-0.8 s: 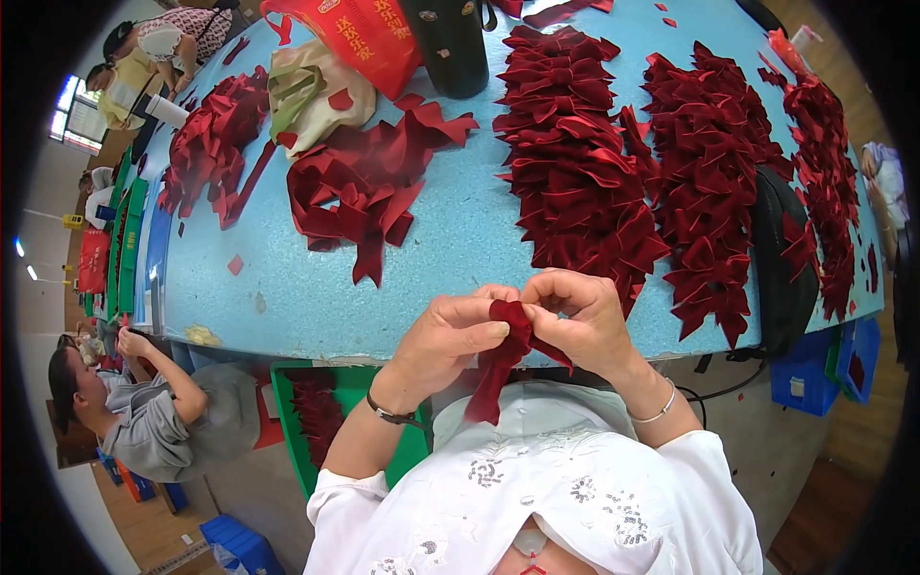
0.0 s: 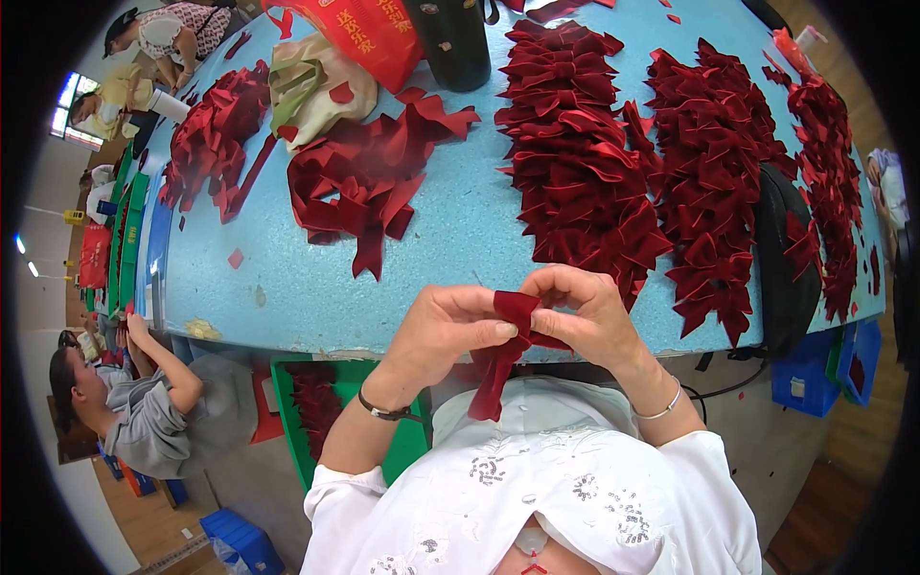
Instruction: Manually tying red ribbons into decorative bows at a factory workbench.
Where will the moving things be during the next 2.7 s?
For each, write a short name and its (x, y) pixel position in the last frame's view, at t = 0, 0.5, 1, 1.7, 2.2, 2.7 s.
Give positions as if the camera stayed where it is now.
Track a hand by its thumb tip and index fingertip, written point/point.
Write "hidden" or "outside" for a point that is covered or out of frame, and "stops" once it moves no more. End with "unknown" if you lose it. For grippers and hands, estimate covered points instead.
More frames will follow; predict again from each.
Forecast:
dark red velvet ribbon: (510, 331) (510, 326) (519, 312) (524, 299) (525, 292) (533, 285)
left hand: (508, 324)/(520, 303) (522, 328)/(528, 324) (534, 323)/(524, 330) (529, 311)/(534, 313) (533, 300)/(530, 311) (535, 298)/(539, 303)
right hand: (526, 315)/(525, 295) (527, 306)/(524, 278) (540, 292)/(523, 273) (538, 268)/(528, 259) (545, 255)/(535, 242) (548, 253)/(538, 238)

